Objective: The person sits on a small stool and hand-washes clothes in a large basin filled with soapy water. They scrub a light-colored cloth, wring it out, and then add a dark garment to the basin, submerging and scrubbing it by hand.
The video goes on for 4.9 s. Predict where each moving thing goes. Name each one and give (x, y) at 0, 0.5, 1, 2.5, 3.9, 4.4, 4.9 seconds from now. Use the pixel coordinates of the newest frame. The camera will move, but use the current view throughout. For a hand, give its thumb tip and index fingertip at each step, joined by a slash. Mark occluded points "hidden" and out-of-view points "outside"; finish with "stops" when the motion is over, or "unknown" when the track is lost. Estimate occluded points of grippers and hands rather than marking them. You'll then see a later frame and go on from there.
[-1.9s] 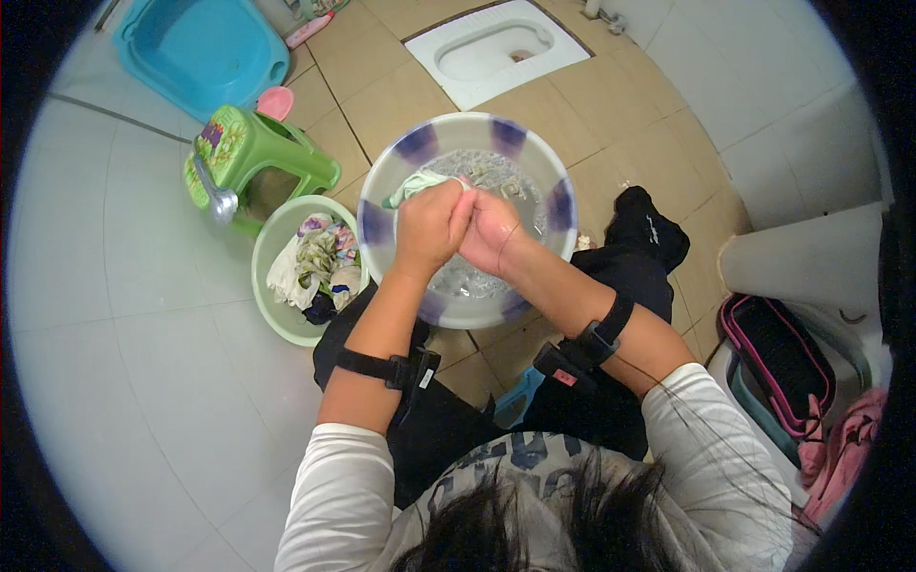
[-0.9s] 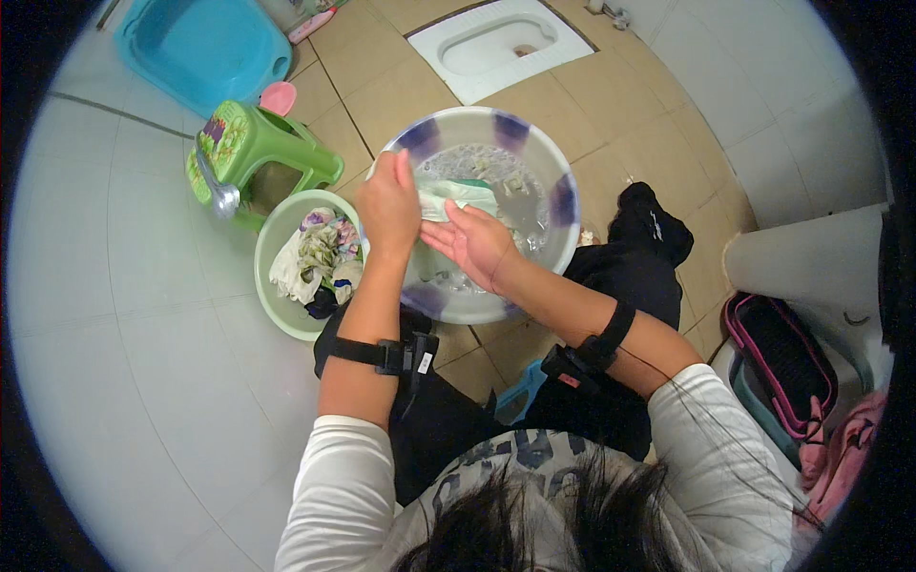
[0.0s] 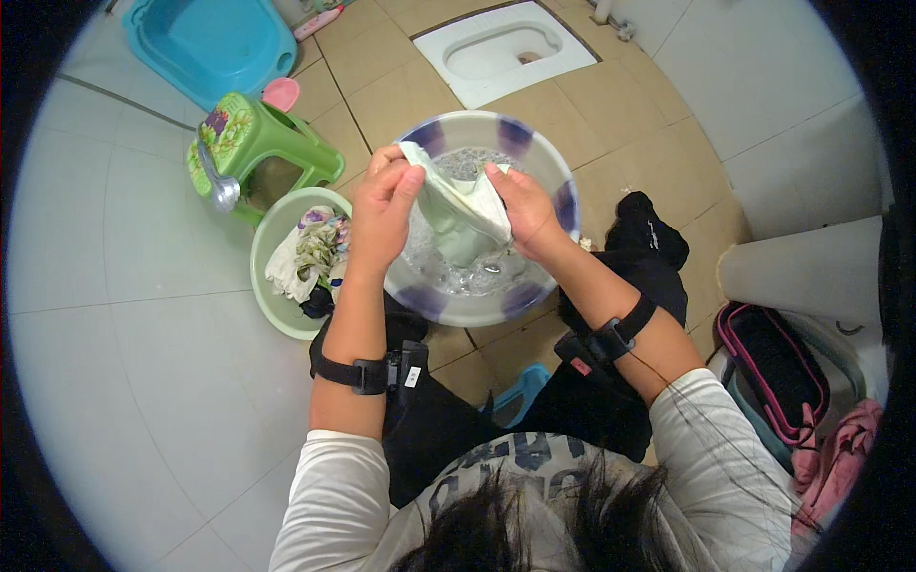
pale green underwear: (461, 209) (457, 256) (476, 265) (490, 230) (440, 209) (473, 194) (484, 186)
left hand: (416, 170)/(424, 171) (476, 172)/(467, 191) (486, 177)/(482, 197) (466, 206)/(469, 173) (360, 150)/(413, 143) (494, 174)/(488, 195) (484, 163)/(474, 190)
right hand: (491, 163)/(474, 183) (460, 190)/(445, 205) (479, 189)/(462, 200) (477, 178)/(456, 193) (485, 193)/(462, 172) (485, 160)/(466, 168) (465, 173)/(449, 179)

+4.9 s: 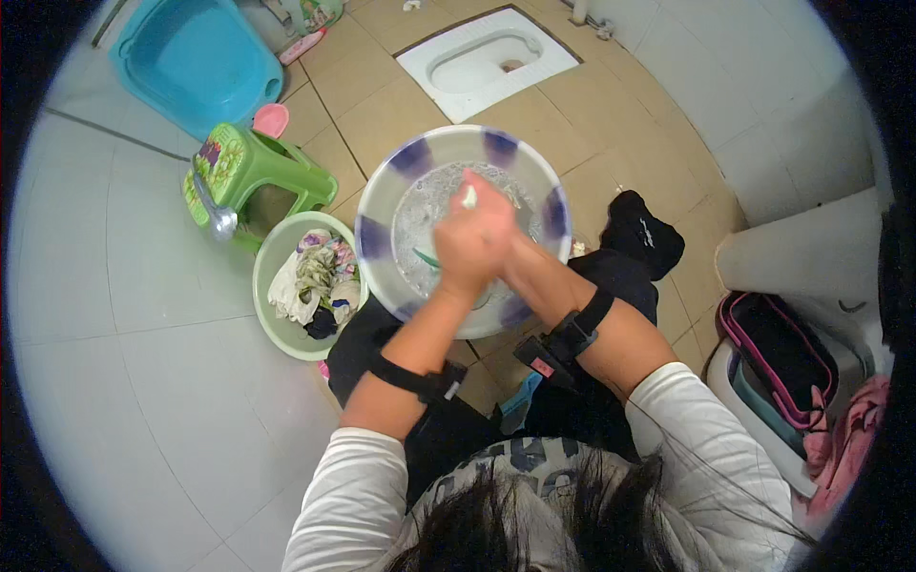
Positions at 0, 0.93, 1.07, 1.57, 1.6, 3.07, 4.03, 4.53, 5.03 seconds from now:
pale green underwear: (468, 200) (398, 220) (400, 213) (435, 213) (440, 214) (450, 276) (421, 231) (443, 243) (483, 198)
left hand: (464, 179)/(457, 205) (338, 169)/(365, 170) (332, 169)/(359, 157) (378, 179)/(389, 187) (384, 182)/(396, 190) (428, 177)/(425, 199) (409, 207)/(420, 175) (435, 212)/(426, 195) (485, 270)/(484, 253)
right hand: (449, 189)/(434, 197) (419, 240)/(417, 225) (423, 236)/(426, 222) (481, 146)/(449, 154) (484, 144)/(452, 153) (445, 205)/(427, 216) (454, 202)/(439, 175) (450, 235)/(440, 231) (473, 189)/(458, 174)

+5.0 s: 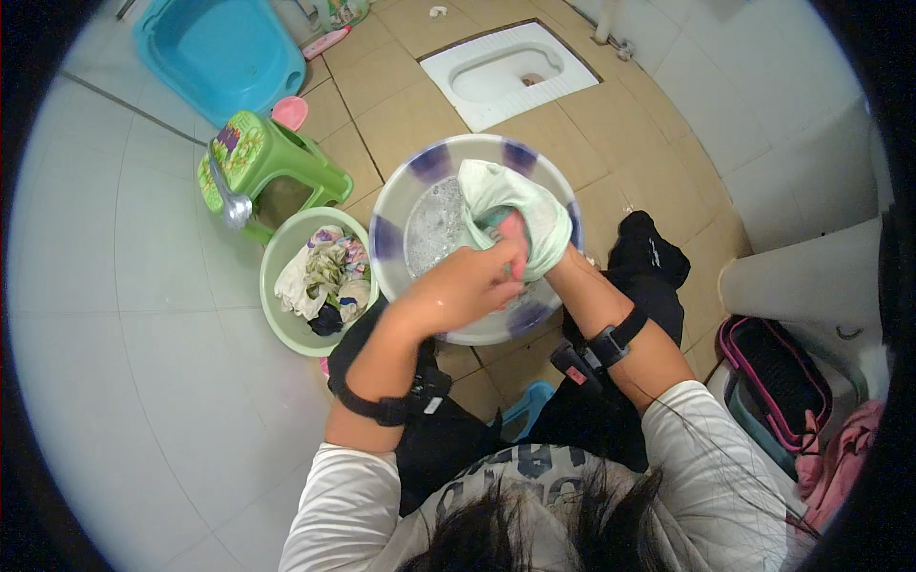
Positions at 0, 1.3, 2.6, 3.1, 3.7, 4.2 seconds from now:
pale green underwear: (512, 207) (466, 273) (467, 244) (446, 255) (460, 260) (455, 257)
left hand: (511, 277)/(510, 261) (466, 192)/(454, 210) (444, 190)/(439, 218) (436, 221)/(425, 218) (453, 292)/(446, 271) (466, 283)/(458, 277)
right hand: (503, 198)/(489, 182) (473, 212)/(444, 235) (478, 204)/(457, 213) (530, 165)/(517, 164) (603, 179)/(590, 182) (577, 182)/(565, 185)

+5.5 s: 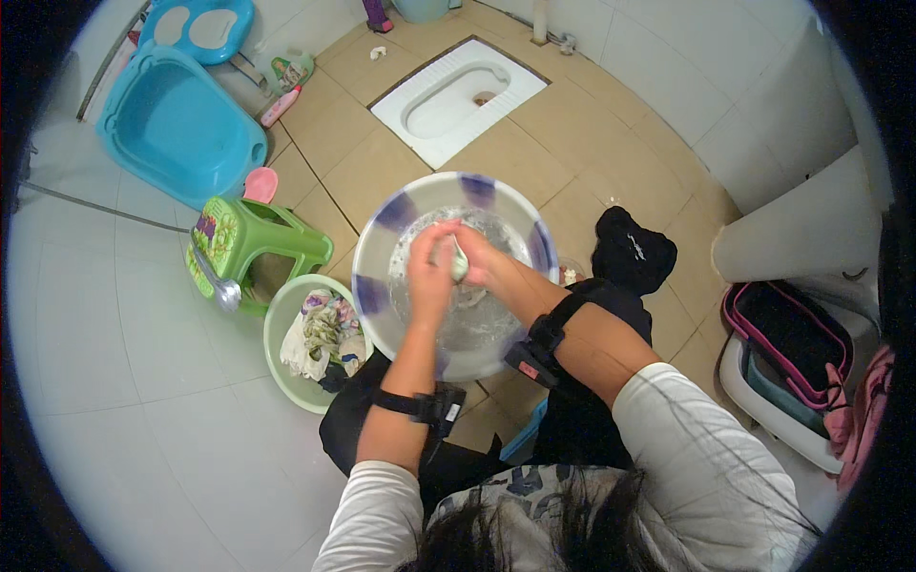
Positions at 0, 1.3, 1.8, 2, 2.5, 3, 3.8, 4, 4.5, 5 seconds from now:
pale green underwear: (458, 263) (446, 317) (485, 335) (474, 334) (437, 249) (438, 237) (441, 271) (444, 263) (444, 260) (449, 242)
left hand: (440, 235)/(444, 229) (436, 336)/(430, 326) (470, 349)/(466, 337) (464, 335)/(459, 330) (419, 260)/(413, 252) (412, 248)/(414, 232) (378, 229)/(406, 222) (384, 239)/(433, 236) (457, 285)/(456, 265) (462, 269)/(450, 268)
right hand: (443, 223)/(425, 228) (474, 236)/(473, 241) (489, 227)/(484, 235) (490, 229)/(486, 234) (443, 233)/(449, 237) (455, 192)/(421, 217) (395, 252)/(389, 252) (405, 248)/(395, 242) (421, 246)/(416, 254) (421, 228)/(417, 226)

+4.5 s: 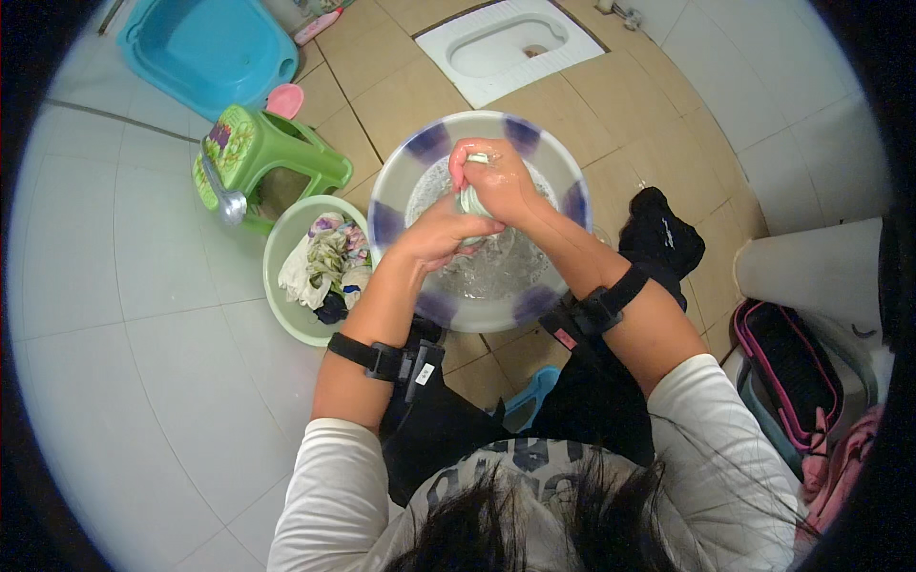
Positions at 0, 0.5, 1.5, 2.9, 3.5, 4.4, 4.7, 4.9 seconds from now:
pale green underwear: (474, 200) (480, 184) (487, 194) hidden (341, 263) stops
beige patterned garment: (487, 263) (487, 263) (487, 263) (487, 263) (469, 242) (470, 183) (478, 136) (494, 133)
left hand: (499, 225)/(498, 204) (503, 210)/(488, 207) (509, 224)/(505, 212) (463, 146)/(448, 135) (486, 276)/(481, 260) (463, 171)/(472, 166) (413, 116)/(460, 95) (451, 125)/(459, 101)
right hand: (467, 174)/(461, 181) (467, 156)/(462, 153) (483, 178)/(475, 169) (536, 117)/(516, 124) (595, 144)/(578, 149) (550, 128)/(543, 128) (529, 129)/(506, 143) (519, 122)/(483, 123)

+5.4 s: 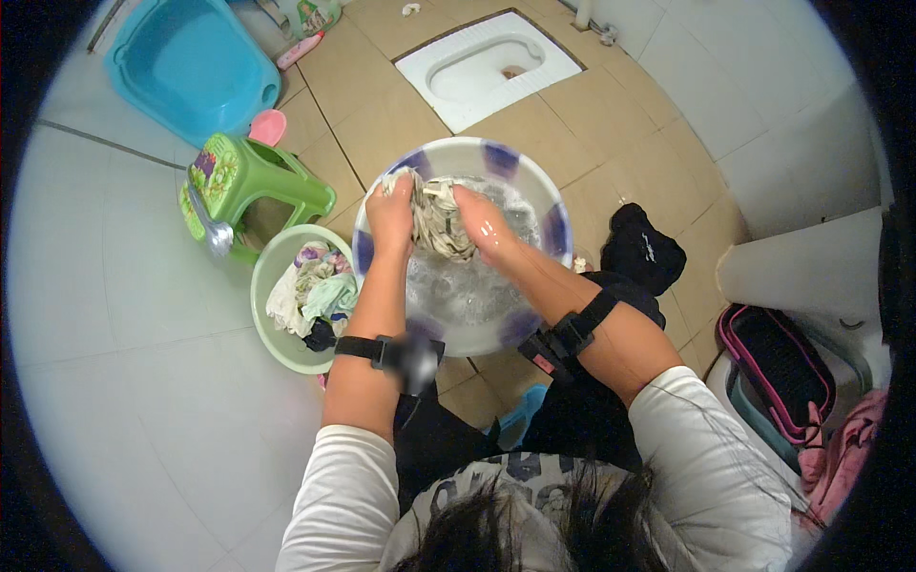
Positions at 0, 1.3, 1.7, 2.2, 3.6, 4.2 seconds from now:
beige patterned garment: (435, 217) (380, 217) (385, 231) (387, 220) (458, 255) (462, 258)
left hand: (412, 174)/(411, 176) (318, 176)/(378, 163) (306, 181)/(328, 189) (302, 183)/(319, 199) (452, 244)/(438, 224) (461, 246)/(453, 245)
right hand: (452, 185)/(432, 195) (426, 248)/(422, 215) (436, 225)/(441, 221) (446, 187)/(439, 197) (563, 162)/(546, 167) (536, 180)/(526, 178)

